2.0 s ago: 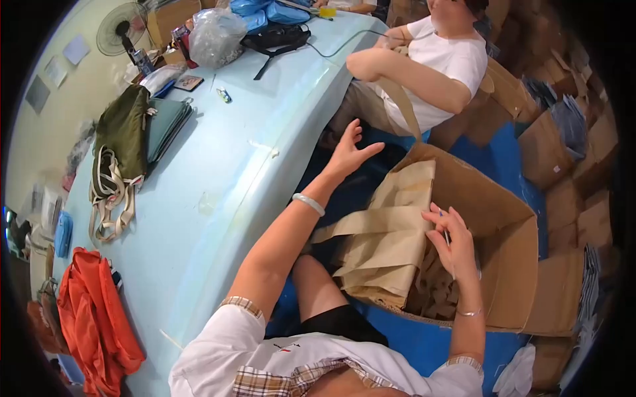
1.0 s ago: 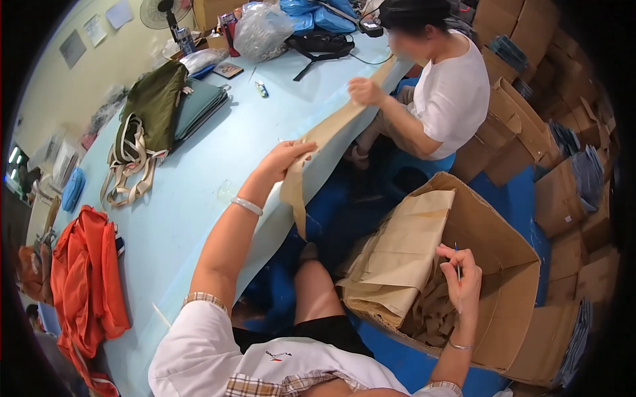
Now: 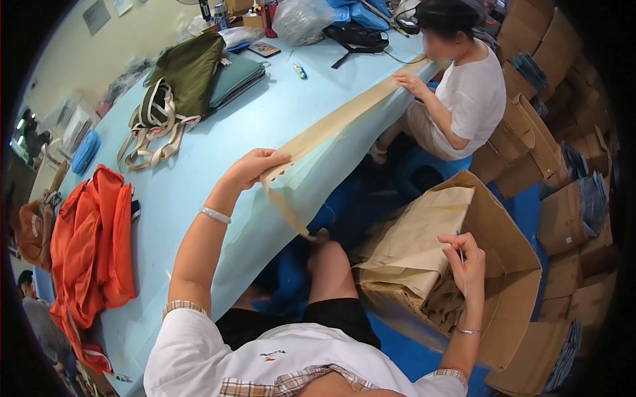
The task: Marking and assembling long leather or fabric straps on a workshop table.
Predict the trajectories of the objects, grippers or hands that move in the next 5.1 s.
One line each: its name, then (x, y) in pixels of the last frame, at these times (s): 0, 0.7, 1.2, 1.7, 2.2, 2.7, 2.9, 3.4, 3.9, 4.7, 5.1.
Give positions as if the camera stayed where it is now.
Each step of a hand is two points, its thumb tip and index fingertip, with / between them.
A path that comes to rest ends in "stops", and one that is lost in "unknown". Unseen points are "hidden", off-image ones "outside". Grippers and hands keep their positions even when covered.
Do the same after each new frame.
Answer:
long beige fabric strap: (333, 123) (278, 166) (314, 163) (231, 212) (207, 225) (180, 267) (208, 251) (191, 262) (195, 267) (251, 202) (256, 199)
thin pen with blue tip: (461, 254) (386, 217) (266, 190) (257, 181) (217, 201) (187, 241) (192, 259) (173, 270) (172, 276) (209, 303) (228, 267)
left hand: (289, 154)/(286, 163) (209, 220)/(209, 227) (206, 234)/(204, 242) (175, 243)/(178, 242) (152, 272)/(154, 274) (140, 317)/(146, 319) (136, 325)/(142, 327) (130, 335)/(131, 337) (132, 338)/(130, 340) (169, 300)/(166, 291) (169, 302)/(167, 294)
right hand: (446, 246)/(456, 248) (359, 213)/(363, 207) (248, 197)/(251, 183) (236, 194)/(238, 182) (200, 215)/(197, 206) (179, 260)/(175, 252) (181, 272)/(177, 263) (169, 276)/(164, 271) (170, 281)/(164, 279) (192, 290)/(186, 286) (213, 255)/(207, 250)

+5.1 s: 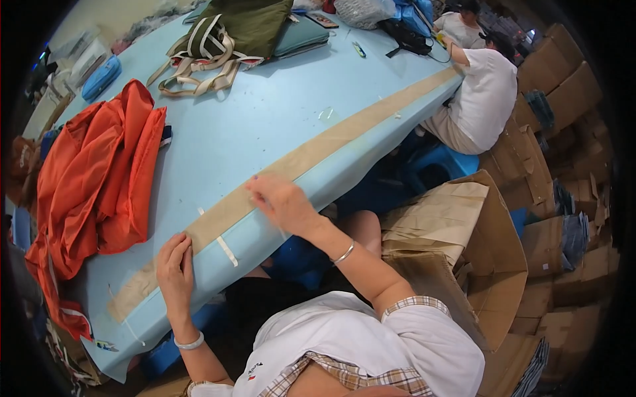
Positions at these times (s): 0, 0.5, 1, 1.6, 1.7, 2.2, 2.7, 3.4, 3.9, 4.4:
long beige fabric strap: (323, 147) (300, 160) (316, 148) (305, 154) (298, 158) (288, 167) (276, 177) (271, 179) stops
thin pen with blue tip: (272, 213) (291, 196) (282, 205) (282, 210) (284, 211) (268, 183) (231, 195) stops
left hand: (186, 250)/(185, 241) (195, 245)/(192, 236) (207, 245)/(208, 230) (206, 248)/(206, 236) (208, 247)/(207, 236) (218, 241)/(215, 229) (221, 242)/(217, 229) stops
right hand: (257, 200)/(252, 191) (274, 188)/(269, 180) (269, 195)/(266, 187) (270, 198)/(272, 196) (272, 196)/(268, 191) (249, 183)/(243, 184) (223, 196)/(223, 197) (223, 200)/(227, 198) stops

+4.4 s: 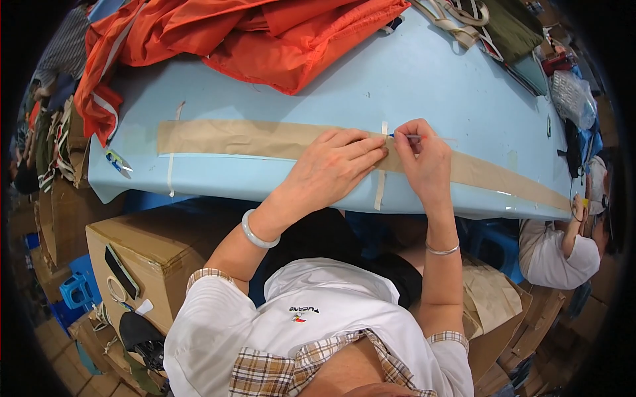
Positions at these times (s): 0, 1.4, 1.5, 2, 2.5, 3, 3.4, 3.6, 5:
long beige fabric strap: (467, 170) (469, 173) (470, 174) (472, 176) (475, 179) (487, 176) (486, 175) (477, 170) (486, 172)
thin pen with blue tip: (415, 137) (413, 147) (413, 151) (414, 163) (420, 161) (558, 185) (555, 200) (546, 187) (506, 193)
left hand: (370, 166)/(382, 152) (370, 162)/(379, 151) (370, 162)/(378, 151) (370, 159)/(377, 148) (370, 161)/(376, 150) (365, 157)/(374, 147) (336, 157)/(348, 147) (330, 152)/(344, 144) (313, 147)/(324, 142)
right hand: (399, 134)/(403, 134) (397, 146)/(403, 145) (396, 148)/(402, 148) (395, 161)/(400, 160) (407, 158)/(410, 156) (546, 171)/(544, 168) (554, 193)/(552, 192) (544, 181)/(542, 180) (504, 175)/(508, 174)

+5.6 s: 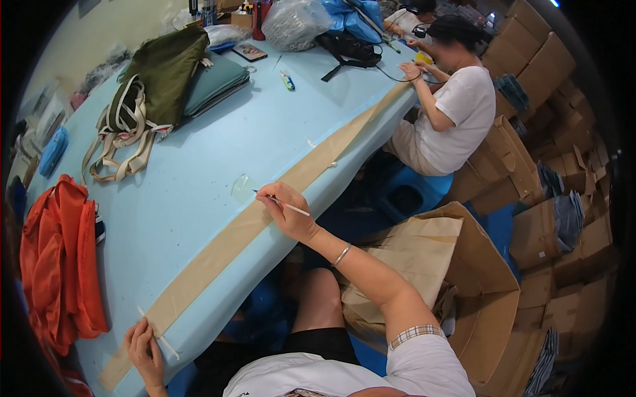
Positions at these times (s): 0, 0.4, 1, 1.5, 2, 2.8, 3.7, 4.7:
thin pen with blue tip: (283, 203) (281, 203) (280, 202) (279, 203) (279, 203) (279, 201) (281, 201) (320, 172)
left hand: (149, 339)/(148, 331) (149, 337)/(149, 331) (149, 337)/(149, 329) (150, 335)/(150, 330) (150, 335)/(149, 330) (150, 335)/(150, 329) (150, 335)/(150, 330) (159, 318)/(157, 311)
right hand: (262, 197)/(264, 193) (263, 195)/(263, 192) (262, 195)/(262, 191) (261, 196)/(261, 192) (261, 195)/(261, 191) (263, 194)/(262, 191) (264, 195)/(263, 190) (293, 176)/(292, 172)

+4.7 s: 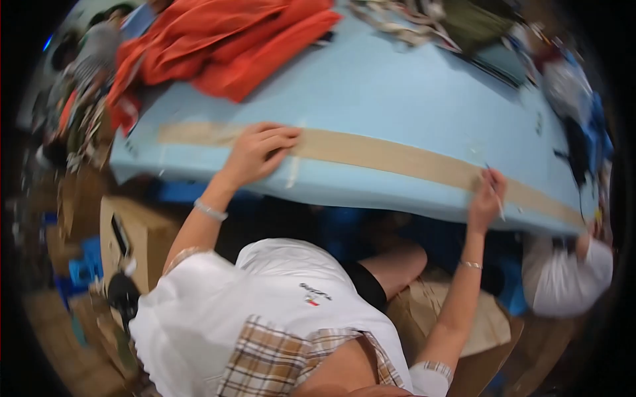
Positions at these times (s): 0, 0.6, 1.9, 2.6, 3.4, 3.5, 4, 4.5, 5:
long beige fabric strap: (447, 170) (442, 173) (428, 164) stops
thin pen with blue tip: (495, 191) (522, 199) (522, 174) (516, 175) (515, 176) (515, 175) (515, 175) (515, 177) (515, 182)
left hand: (278, 150)/(285, 143) (270, 157)/(276, 151) (490, 177)/(500, 174) (490, 183)/(496, 183) stops
right hand: (479, 172)/(479, 169) (511, 180)/(511, 175) (519, 168)/(517, 167) (514, 171)/(512, 172) (511, 171)/(510, 172) (511, 171)/(510, 172) (511, 171)/(510, 173) (512, 173)/(510, 175) (510, 178)/(510, 181)

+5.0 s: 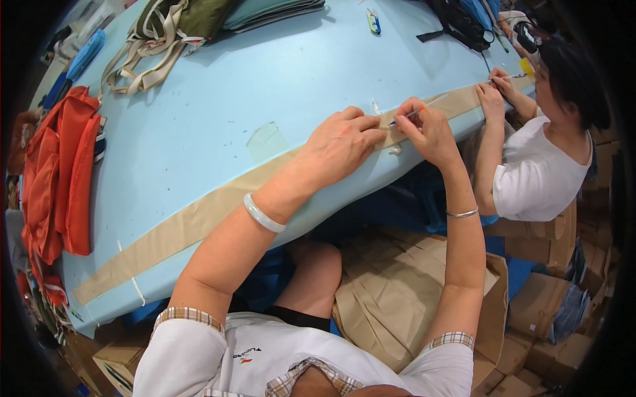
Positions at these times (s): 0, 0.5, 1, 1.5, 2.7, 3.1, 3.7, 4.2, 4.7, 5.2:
long beige fabric strap: (273, 173) (276, 169) (277, 168) (248, 178) (289, 163) (195, 258) (483, 382) (461, 342) (456, 336) (443, 312)
thin pen with blue tip: (409, 115) (421, 123) (421, 129) (426, 136) (389, 117) (289, 236) (484, 341) (508, 350) (485, 366) (464, 374)
left hand: (370, 145)/(383, 135) (369, 145)/(382, 134) (368, 142)/(380, 133) (361, 139)/(370, 123) (157, 226)/(153, 217) (157, 267)/(150, 262) (412, 339)/(428, 319) (457, 308)/(449, 290) (475, 351)/(478, 338) (471, 327)/(481, 312)
right hand: (398, 116)/(402, 119) (405, 127)/(408, 129) (406, 131)/(409, 131) (402, 118)/(395, 107) (382, 112)/(386, 111) (250, 249)/(267, 204) unknown

